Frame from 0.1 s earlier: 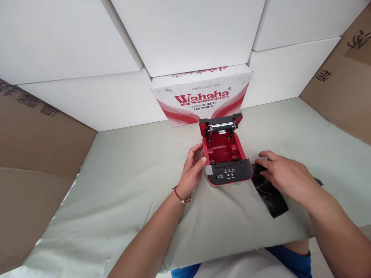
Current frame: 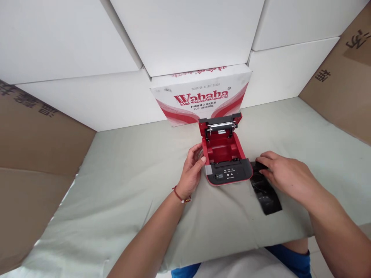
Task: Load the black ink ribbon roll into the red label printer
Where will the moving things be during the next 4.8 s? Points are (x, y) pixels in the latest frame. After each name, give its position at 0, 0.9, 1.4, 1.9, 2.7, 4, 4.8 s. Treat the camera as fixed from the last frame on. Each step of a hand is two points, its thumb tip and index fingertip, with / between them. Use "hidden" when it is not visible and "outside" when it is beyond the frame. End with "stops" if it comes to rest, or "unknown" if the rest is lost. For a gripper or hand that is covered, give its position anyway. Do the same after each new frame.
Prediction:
black ink ribbon roll: (260, 167) (220, 150) (217, 148) (224, 149) hidden hidden (220, 153)
left hand: (205, 156)/(203, 144) (233, 196)/(242, 182) (231, 190)/(245, 184) (229, 183)/(241, 179) (229, 182)/(241, 180) (210, 168)/(196, 138) (209, 168)/(203, 142)
right hand: (264, 168)/(256, 167) (227, 149)/(225, 147) (224, 143)/(222, 146) (231, 121)/(221, 107) (237, 154)/(236, 165) unknown

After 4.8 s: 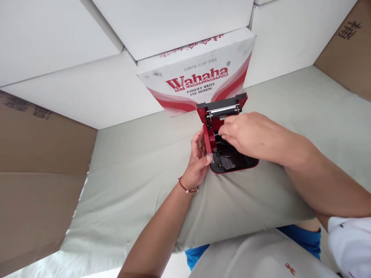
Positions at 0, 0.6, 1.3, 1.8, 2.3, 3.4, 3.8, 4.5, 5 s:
black ink ribbon roll: (290, 159) (290, 159) (290, 159) (290, 159) (284, 163) (245, 147) (245, 139) (221, 138) (226, 142)
black ink ribbon roll: (222, 140) (221, 140) (265, 124) (255, 193) stops
left hand: (211, 157)/(203, 130) (211, 157)/(203, 130) (211, 157)/(203, 130) (210, 156)/(203, 130) (211, 156)/(203, 131) (209, 153)/(204, 131) (209, 153)/(204, 131) (207, 153)/(203, 134) (230, 172)/(238, 160)
right hand: (226, 136)/(227, 145) (226, 135)/(223, 136) (258, 128)/(253, 128) (275, 139)/(264, 139) (287, 166)/(274, 160) (247, 144)/(234, 137) (242, 138)/(229, 133) (225, 134)/(217, 134) (224, 122)/(216, 127)

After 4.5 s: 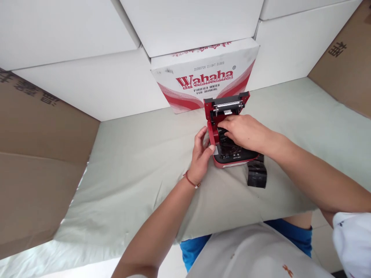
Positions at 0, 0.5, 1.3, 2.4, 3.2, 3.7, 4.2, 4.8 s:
black ink ribbon roll: (225, 134) (231, 135) (231, 135) hidden (231, 131) (227, 130) (288, 144) (293, 147)
black ink ribbon roll: (257, 168) (257, 168) (257, 168) (257, 168) (257, 168) (257, 168) (257, 168) (263, 135)
left hand: (212, 146)/(208, 129) (232, 165)/(240, 153) (232, 164)/(244, 160) (212, 148)/(200, 128) (215, 149)/(208, 126) stops
right hand: (228, 131)/(220, 131) (230, 116)/(222, 122) unknown

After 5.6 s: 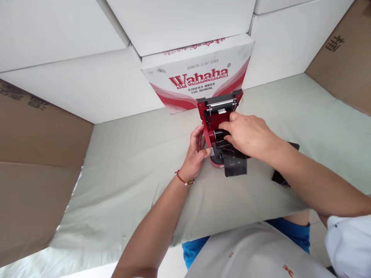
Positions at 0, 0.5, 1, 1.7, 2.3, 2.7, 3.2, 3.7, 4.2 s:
left hand: (211, 151)/(204, 126) (212, 151)/(204, 126) (208, 151)/(203, 136) (223, 163)/(228, 165) (222, 164)/(227, 164) (220, 165)/(228, 165) (218, 163)/(218, 161) (210, 150)/(195, 127) (212, 150)/(201, 125)
right hand: (228, 134)/(221, 131) (222, 127)/(216, 127) (238, 160)/(228, 151) (246, 104)/(230, 96) (242, 140)/(228, 136) (239, 143)/(228, 140) (232, 167)/(225, 156) (233, 167)/(220, 161) (232, 164)/(224, 159)

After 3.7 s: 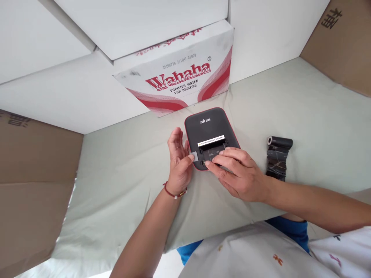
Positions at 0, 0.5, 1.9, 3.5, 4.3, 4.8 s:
black ink ribbon roll: (280, 143) (280, 143) (280, 143) (250, 147) (209, 132) (209, 136)
black ink ribbon roll: (208, 136) (208, 136) (217, 129) (243, 188) stops
left hand: (194, 155)/(178, 131) (195, 155)/(185, 128) (197, 156)/(188, 129) (194, 156)/(188, 130) (217, 169)/(223, 158) (223, 166)/(230, 158)
right hand: (219, 171)/(203, 167) (214, 171)/(206, 165) (214, 134)/(217, 133) (241, 147)/(236, 140) (214, 129)/(208, 123) (213, 101)/(208, 107)

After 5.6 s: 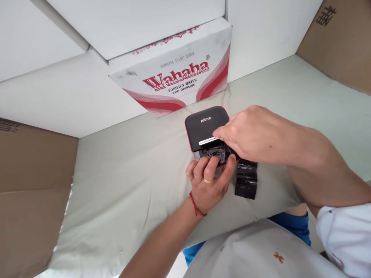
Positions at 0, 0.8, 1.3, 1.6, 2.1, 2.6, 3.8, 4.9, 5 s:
black ink ribbon roll: (210, 135) (210, 135) (210, 135) (210, 135) (208, 137) (209, 135) (252, 192) stops
black ink ribbon roll: (247, 174) (247, 174) (247, 174) (247, 174) (247, 174) (247, 174) (250, 147) (206, 131) (206, 134)
left hand: (224, 167)/(236, 157) (206, 168)/(208, 157) (193, 153)/(180, 125) (199, 155)/(179, 125) (198, 156)/(187, 128) (198, 156)/(187, 128) (196, 155)/(188, 130) (214, 172)/(208, 158) (216, 171)/(219, 161)
right hand: (235, 136)/(232, 146) (239, 153)/(236, 162) unknown

